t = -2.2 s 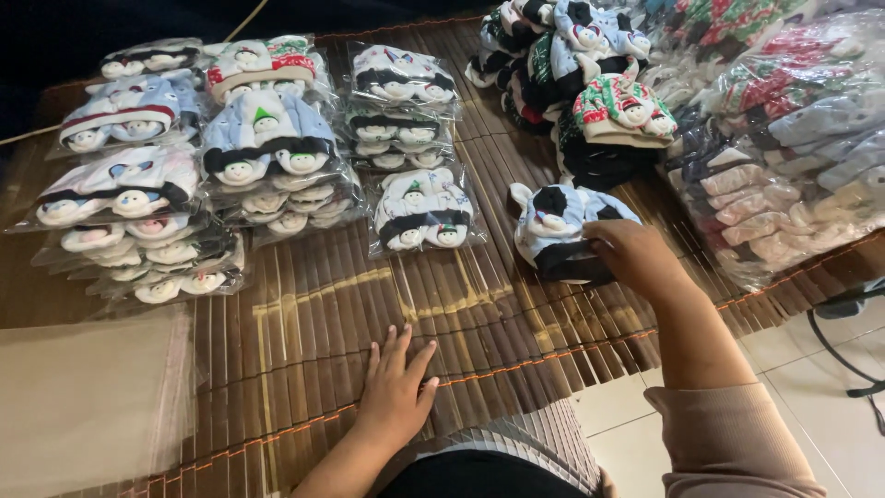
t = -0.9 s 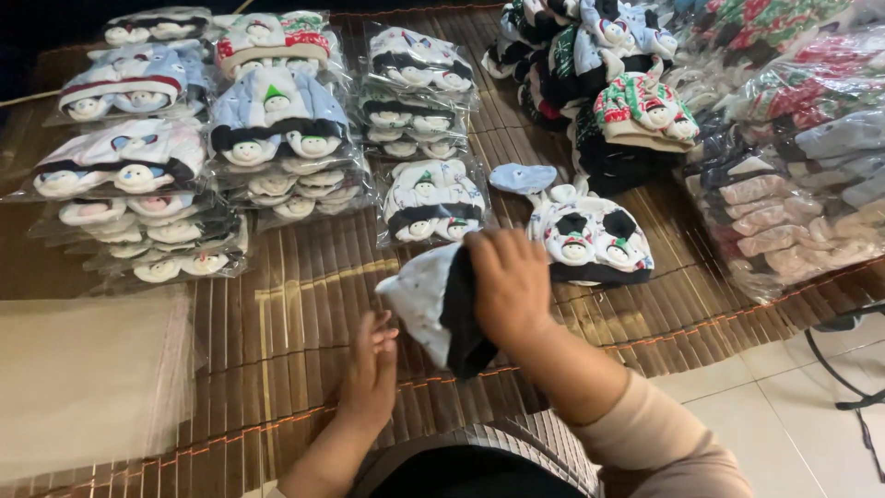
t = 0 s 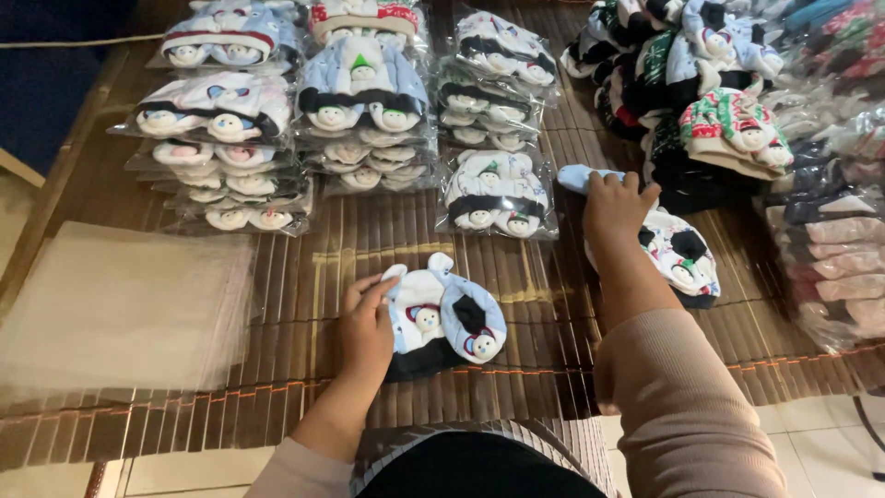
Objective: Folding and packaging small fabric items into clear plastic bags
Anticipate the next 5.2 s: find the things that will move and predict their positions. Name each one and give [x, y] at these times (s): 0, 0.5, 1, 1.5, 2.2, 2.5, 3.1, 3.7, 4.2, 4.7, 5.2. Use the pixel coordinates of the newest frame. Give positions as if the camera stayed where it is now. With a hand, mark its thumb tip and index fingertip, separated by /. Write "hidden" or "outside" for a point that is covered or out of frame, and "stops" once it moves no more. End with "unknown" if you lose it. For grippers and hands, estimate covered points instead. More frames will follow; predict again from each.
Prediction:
light blue baby hat with ears and black brim: [422, 321] [426, 312] [428, 316] [424, 314] [428, 301] [423, 302] [424, 301] [424, 297] [445, 298] [448, 288] [442, 292]
light blue snowman bootie: [473, 321] [473, 321] [473, 321] [473, 321] [473, 321] [473, 321] [473, 321] [465, 319] [540, 285] [472, 313] [469, 328]
light blue snowman bootie: [584, 178] [560, 242] [558, 313] [557, 283] [407, 349] [402, 360] [411, 364] [422, 368] [424, 359] stops
left hand: [386, 301]/[400, 280] [431, 365]/[423, 315] [405, 360]/[419, 325] [408, 355]/[410, 340] [403, 326]/[410, 315] [405, 328]/[410, 306] [411, 333]/[414, 314] [437, 330]/[443, 328] [455, 303]/[451, 302] [451, 288]/[452, 277] [457, 310]/[473, 305]
right hand: [596, 191]/[595, 179] [592, 221]/[587, 217] [575, 310]/[553, 291] [559, 320]/[553, 310] [422, 389]/[406, 363] [417, 387]/[408, 351] [386, 381]/[404, 360] [477, 365]/[451, 314] [541, 318]/[554, 278] [461, 352]/[451, 316] [462, 342]/[481, 328]

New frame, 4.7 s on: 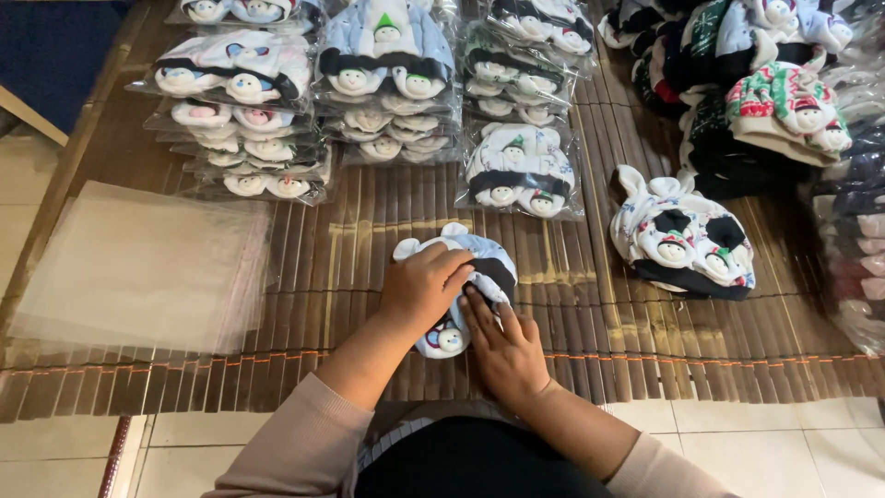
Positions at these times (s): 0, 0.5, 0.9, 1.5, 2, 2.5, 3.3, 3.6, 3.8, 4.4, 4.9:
light blue baby hat with ears and black brim: [463, 267] [457, 271] [455, 276] [450, 280] [447, 282] [449, 279] [453, 287] [454, 282] [458, 244] [491, 268] [526, 273]
light blue snowman bootie: [488, 293] [484, 308] [480, 323] [480, 323] [480, 323] [477, 332] [472, 344] [475, 338] hidden hidden hidden
light blue snowman bootie: [442, 339] [442, 339] [442, 339] [442, 339] [442, 339] [442, 339] [418, 350] [424, 347] hidden hidden hidden
left hand: [467, 267]/[468, 256] [472, 290]/[489, 285] [435, 314]/[449, 307] [413, 331]/[421, 324] [395, 313]/[393, 298] [440, 318]/[433, 271] [418, 297]/[392, 290] [430, 296]/[403, 255] [446, 285]/[451, 244] [327, 281]/[313, 260] [266, 302]/[255, 293]
right hand: [474, 333]/[465, 296] [476, 322]/[496, 309] [522, 306]/[514, 280] [502, 328]/[493, 320] [490, 326]/[485, 302] [449, 326]/[439, 284] [479, 306]/[499, 286] [487, 302]/[505, 277] [471, 275]/[490, 266] [499, 292]/[516, 256] [540, 297]/[552, 268]

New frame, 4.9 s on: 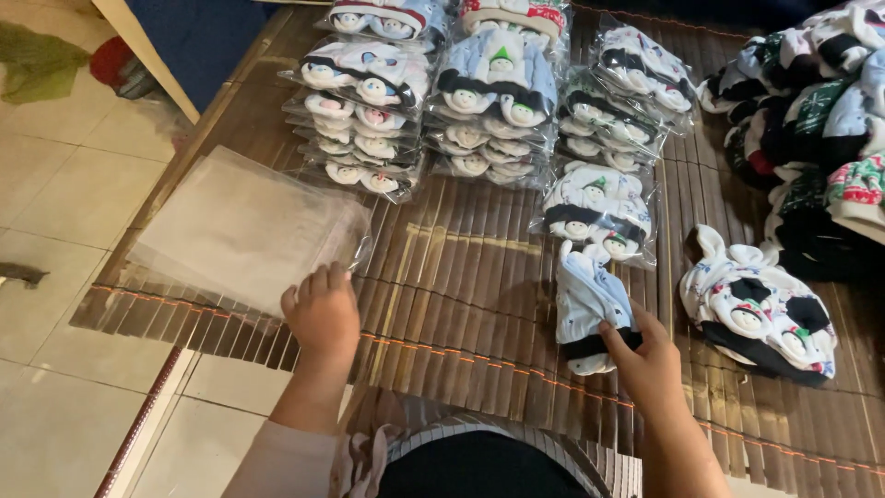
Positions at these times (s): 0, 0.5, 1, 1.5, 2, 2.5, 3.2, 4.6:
light blue baby hat with ears and black brim: [593, 304] [632, 315] [640, 321] [637, 323] [560, 392] [561, 357] [545, 315] [529, 289]
clear plastic bag: [256, 232] [501, 288] [488, 272] [482, 256] [488, 247] [491, 259] [508, 278] [537, 295]
left hand: [344, 276]/[337, 266] [498, 379]/[500, 340] [478, 361]/[484, 338] [469, 333]/[472, 327] [483, 329]/[483, 310] [484, 317]/[493, 302] [510, 326]/[522, 313] [579, 371]/[580, 367]
right hand: [606, 331]/[622, 305] [647, 345]/[665, 319] [645, 346]/[670, 320] [642, 351]/[666, 322] [601, 420]/[583, 360] [592, 379]/[591, 335] [564, 359]/[592, 328] [554, 349]/[564, 323]

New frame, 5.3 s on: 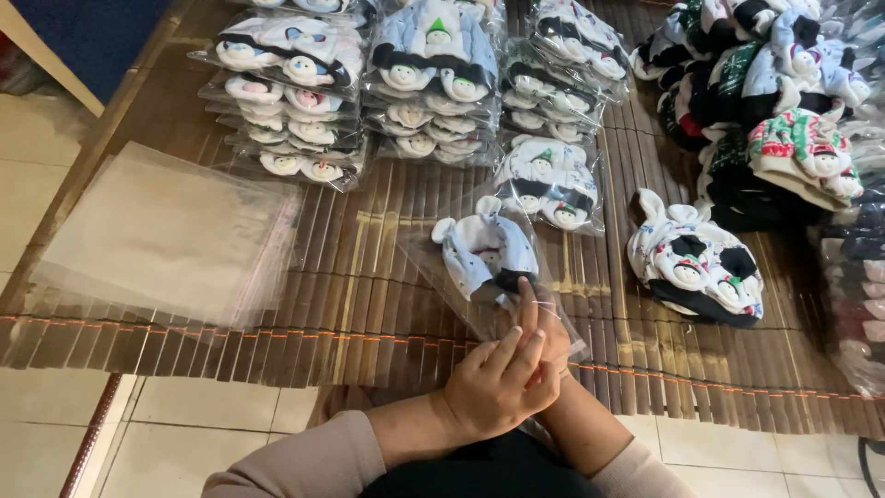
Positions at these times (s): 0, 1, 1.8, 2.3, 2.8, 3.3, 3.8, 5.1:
light blue baby hat with ears and black brim: [487, 252] [472, 255] [473, 247] [473, 252] [460, 255] [459, 255] [458, 256] [467, 269]
light blue snowman bootie: hidden hidden [518, 276] [516, 277] [506, 290] [497, 302] [495, 302] [496, 321]
light blue snowman bootie: hidden hidden [486, 306] [477, 309] [464, 317] [466, 319] [465, 317] [446, 324]
clear plastic bag: [491, 281] [489, 283] [489, 283] [482, 283] [472, 298] [467, 292] [467, 293] [471, 303]
left hand: [545, 363]/[549, 361] [528, 368]/[534, 368] [474, 304]/[474, 258] [470, 282]/[446, 224] [478, 276]/[462, 219] [481, 277]/[463, 228] [478, 273]/[458, 224] [417, 306]/[407, 306]
right hand: [503, 312]/[525, 279] [470, 326]/[469, 284] [501, 356]/[492, 306] [511, 324]/[508, 275] [476, 275]/[477, 232] [470, 262]/[468, 221] [470, 262]/[468, 221] [528, 326]/[529, 323]

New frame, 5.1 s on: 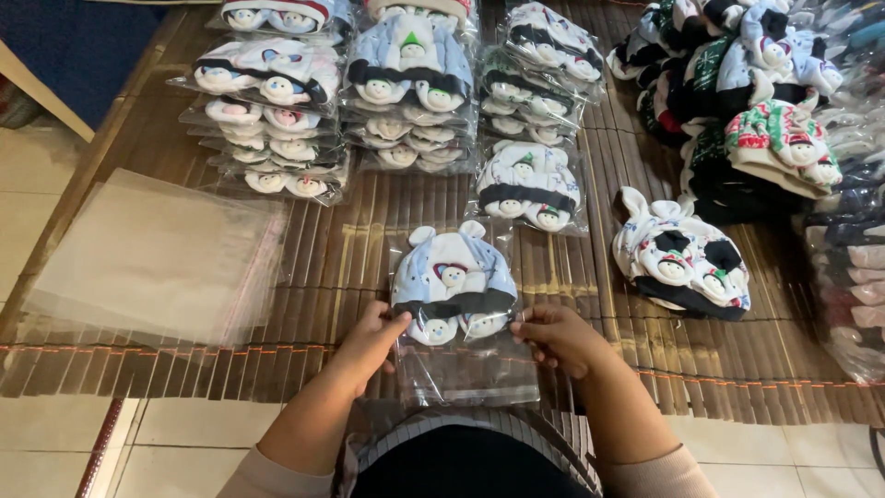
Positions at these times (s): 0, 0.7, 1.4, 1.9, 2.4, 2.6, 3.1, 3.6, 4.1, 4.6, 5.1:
light blue baby hat with ears and black brim: [454, 274] [455, 272] [447, 272] [454, 267] [464, 269] [467, 276] [474, 280] stops
light blue snowman bootie: [484, 324] [481, 317] [473, 321] [486, 304] [491, 313] [490, 325] [498, 328] [494, 329] stops
light blue snowman bootie: [434, 329] [435, 323] [425, 325] [432, 309] [441, 315] [441, 326] [451, 333] stops
clear plastic bag: [459, 307] [456, 306] [449, 304] [456, 285] [466, 280] [467, 284] [474, 288] stops
left hand: [406, 313]/[397, 314] [407, 324]/[387, 297] [393, 336]/[388, 323] [389, 316]/[374, 279] [399, 328]/[409, 309] [402, 338]/[414, 310] [419, 289]/[424, 273] [472, 275]/[469, 234] stops
right hand: [516, 327]/[517, 324] [509, 324]/[513, 326] [510, 338]/[506, 333] [527, 319]/[526, 315] [527, 332]/[527, 323] [525, 347]/[526, 333] [546, 289]/[545, 278] [480, 274]/[478, 238] stops

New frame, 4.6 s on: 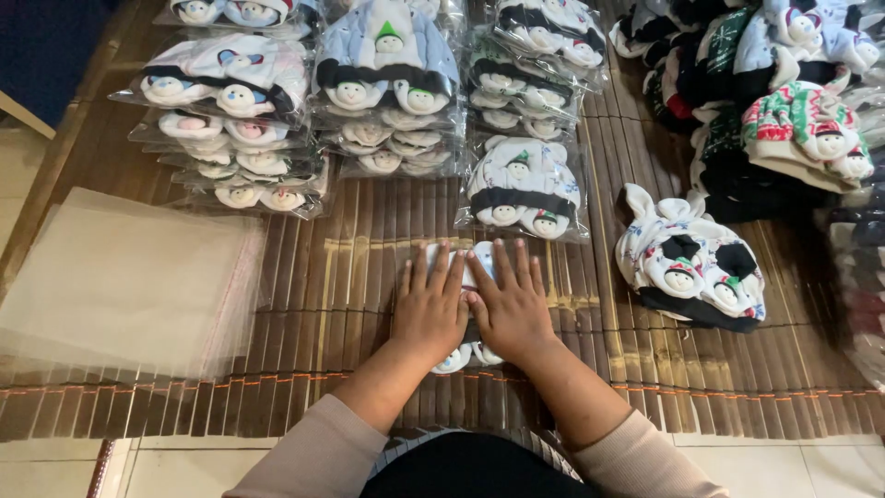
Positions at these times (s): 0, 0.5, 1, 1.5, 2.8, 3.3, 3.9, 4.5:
light blue baby hat with ears and black brim: [467, 297] [467, 298] [461, 303] [459, 324] [542, 164] [528, 171] stops
light blue snowman bootie: [487, 354] [488, 356] hidden hidden hidden [549, 214] stops
light blue snowman bootie: [452, 358] [449, 361] [440, 366] [434, 384] [513, 198] [500, 215] [504, 207] [504, 207]
clear plastic bag: [467, 306] [467, 307] [461, 315] [459, 336] [538, 173] [526, 180] stops
left hand: [463, 298]/[461, 253] [463, 301]/[458, 254] [410, 309]/[374, 271] [411, 334]/[392, 296] [373, 329]/[383, 316] [386, 330]/[396, 318] [378, 329]/[389, 323] [371, 326]/[387, 321]
right hand: [468, 296]/[471, 252] [471, 298]/[469, 257] [463, 397]/[442, 327] [449, 408]/[446, 349] [539, 218]/[526, 172] [483, 259]/[482, 208] [645, 315]/[655, 226] [714, 290]/[698, 233]

